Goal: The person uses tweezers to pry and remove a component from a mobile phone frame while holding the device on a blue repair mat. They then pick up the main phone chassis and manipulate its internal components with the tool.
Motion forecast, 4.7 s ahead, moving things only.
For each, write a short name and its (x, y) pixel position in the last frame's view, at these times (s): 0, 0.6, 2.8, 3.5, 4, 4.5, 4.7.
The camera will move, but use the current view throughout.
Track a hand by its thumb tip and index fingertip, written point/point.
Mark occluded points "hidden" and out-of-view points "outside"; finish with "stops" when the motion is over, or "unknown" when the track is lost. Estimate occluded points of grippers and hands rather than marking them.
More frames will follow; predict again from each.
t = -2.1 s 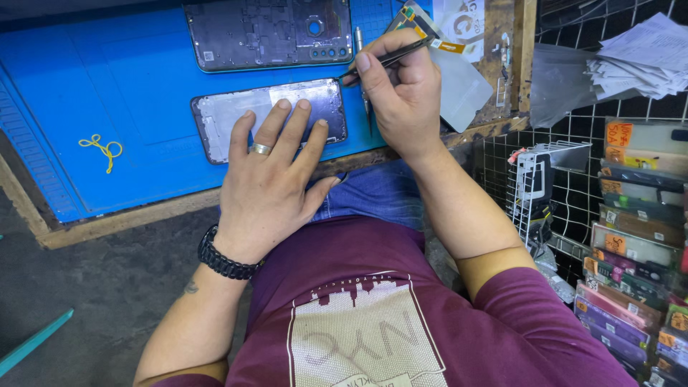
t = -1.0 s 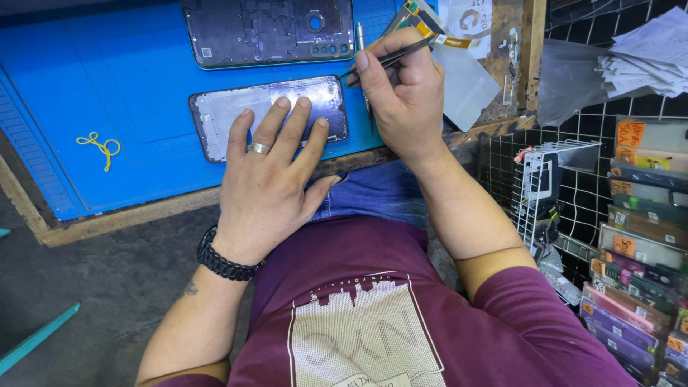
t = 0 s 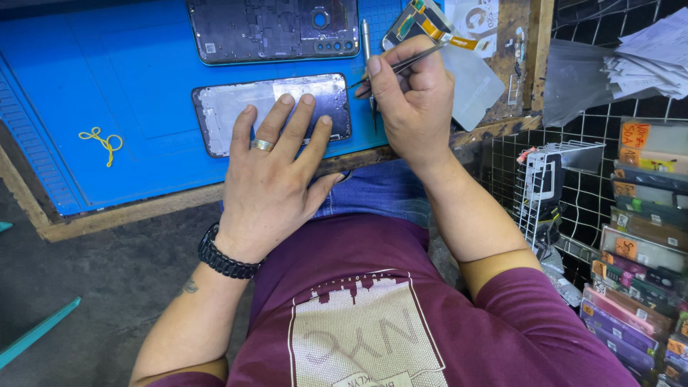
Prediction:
black tweezers: (398, 66) (411, 74) (397, 108) (392, 105) (380, 102) (374, 104) (394, 96)
right hand: (364, 46)/(378, 52) (384, 60)/(394, 59) (370, 104)/(382, 105) (364, 105)/(376, 109) (356, 110)/(365, 108) (347, 116)/(357, 113) (375, 98)/(381, 94)

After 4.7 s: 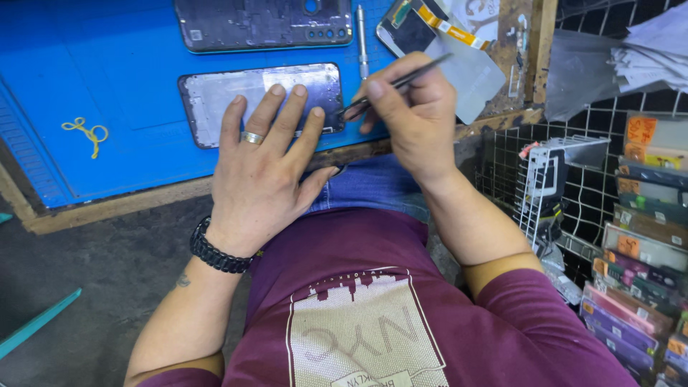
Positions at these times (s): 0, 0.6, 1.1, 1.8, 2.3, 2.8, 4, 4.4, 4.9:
black tweezers: (396, 84) (357, 78) (252, 56) (338, 67) (333, 68) (322, 70) (305, 75) (248, 72) (232, 72)
left hand: (331, 173)/(317, 112) (329, 172)/(315, 111) (332, 174)/(319, 127) (330, 176)/(317, 116) (331, 175)/(318, 116) (333, 173)/(318, 113) (331, 176)/(318, 125) (332, 174)/(321, 131) (333, 181)/(321, 134)
right hand: (376, 87)/(381, 82) (334, 85)/(334, 71) (231, 67)/(219, 49) (315, 68)/(316, 59) (313, 71)/(313, 60) (305, 73)/(305, 62) (282, 78)/(282, 68) (232, 80)/(225, 67) (216, 83)/(212, 73)

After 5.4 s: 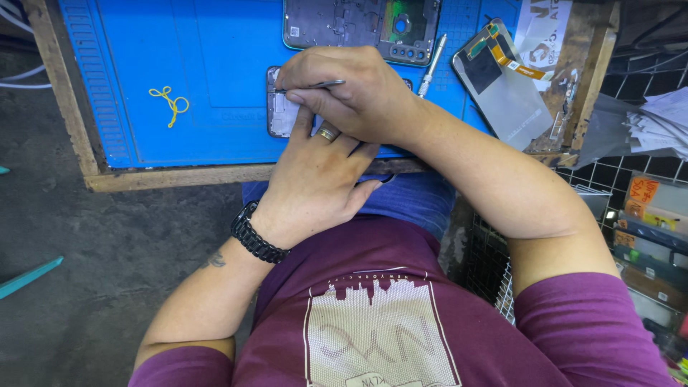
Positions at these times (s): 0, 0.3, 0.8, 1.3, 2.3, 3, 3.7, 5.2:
black tweezers: (311, 86) (316, 73) (314, 78) (313, 81) (311, 84) (324, 51) (317, 55) (328, 48)
left hand: (376, 187)/(377, 142) (378, 186)/(377, 141) (378, 186)/(377, 142) (377, 187)/(377, 144) (376, 189)/(376, 144) (288, 118)/(280, 109) (255, 91)/(248, 99) (225, 103)/(223, 93)
right hand: (294, 94)/(287, 84) (297, 83)/(295, 72) (297, 87)/(293, 76) (296, 88)/(296, 80) (294, 90)/(292, 80) (306, 61)/(302, 54) (298, 68)/(298, 60) (308, 61)/(301, 50)

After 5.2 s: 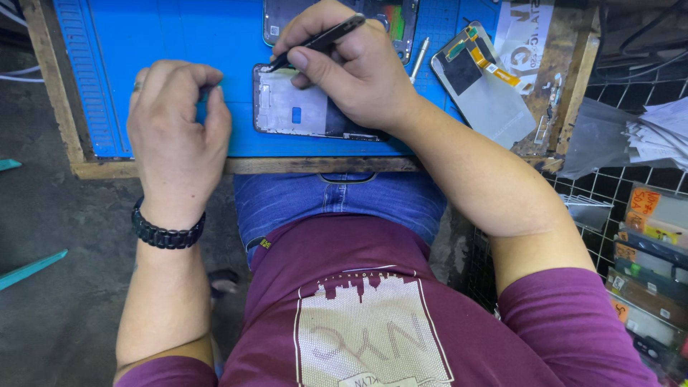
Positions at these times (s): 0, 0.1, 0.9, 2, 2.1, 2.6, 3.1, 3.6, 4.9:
black tweezers: (315, 43) (315, 42) (311, 53) (344, 96) stops
left hand: (215, 95)/(213, 85) (228, 98)/(222, 79) (274, 111)/(265, 110) (270, 127)/(249, 91) (270, 128)/(248, 93) stops
right hand: (295, 55)/(289, 45) (296, 54)/(290, 46) (296, 60)/(294, 57) (337, 113)/(325, 105) (340, 115)/(328, 108) (342, 115)/(326, 106) (340, 113)/(328, 106) (341, 114)/(328, 106) (341, 116)/(335, 109)

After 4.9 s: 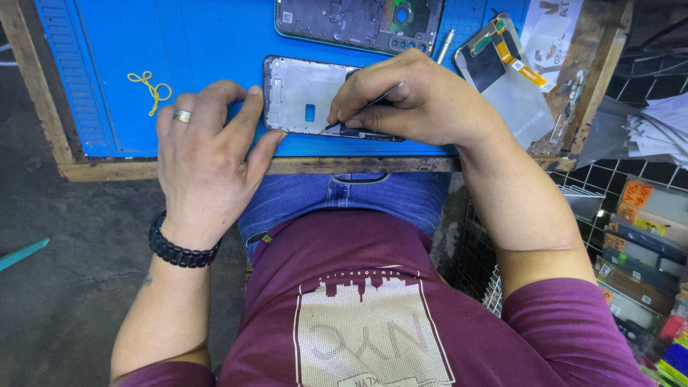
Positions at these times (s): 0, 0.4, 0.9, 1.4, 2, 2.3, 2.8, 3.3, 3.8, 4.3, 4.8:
black tweezers: (363, 106) (360, 110) (358, 108) (352, 112) (351, 111) (345, 110) (350, 109) (341, 113) (336, 118) (343, 114) (337, 113)
right hand: (355, 125)/(349, 119) (349, 127)/(343, 119) (349, 124)/(336, 117) (346, 126)/(333, 118) (345, 127)/(332, 118) (337, 126)/(326, 118) (337, 124)/(327, 116) (330, 127)/(318, 118) (324, 131)/(318, 122) (332, 127)/(323, 118) (323, 127)/(315, 118)

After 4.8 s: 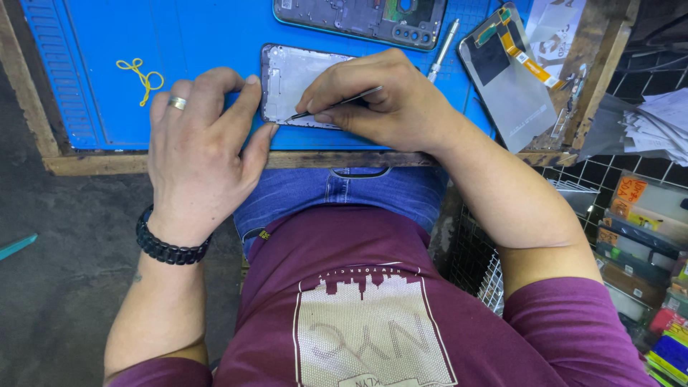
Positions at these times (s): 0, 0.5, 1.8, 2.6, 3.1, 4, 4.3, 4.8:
black tweezers: (335, 103) (342, 104) (365, 99) (348, 100) (370, 93) (362, 97) stops
right hand: (321, 118)/(313, 107) (333, 121)/(322, 111) (351, 116)/(342, 108) (338, 115)/(326, 105) (353, 114)/(346, 105) (346, 114)/(337, 105) stops

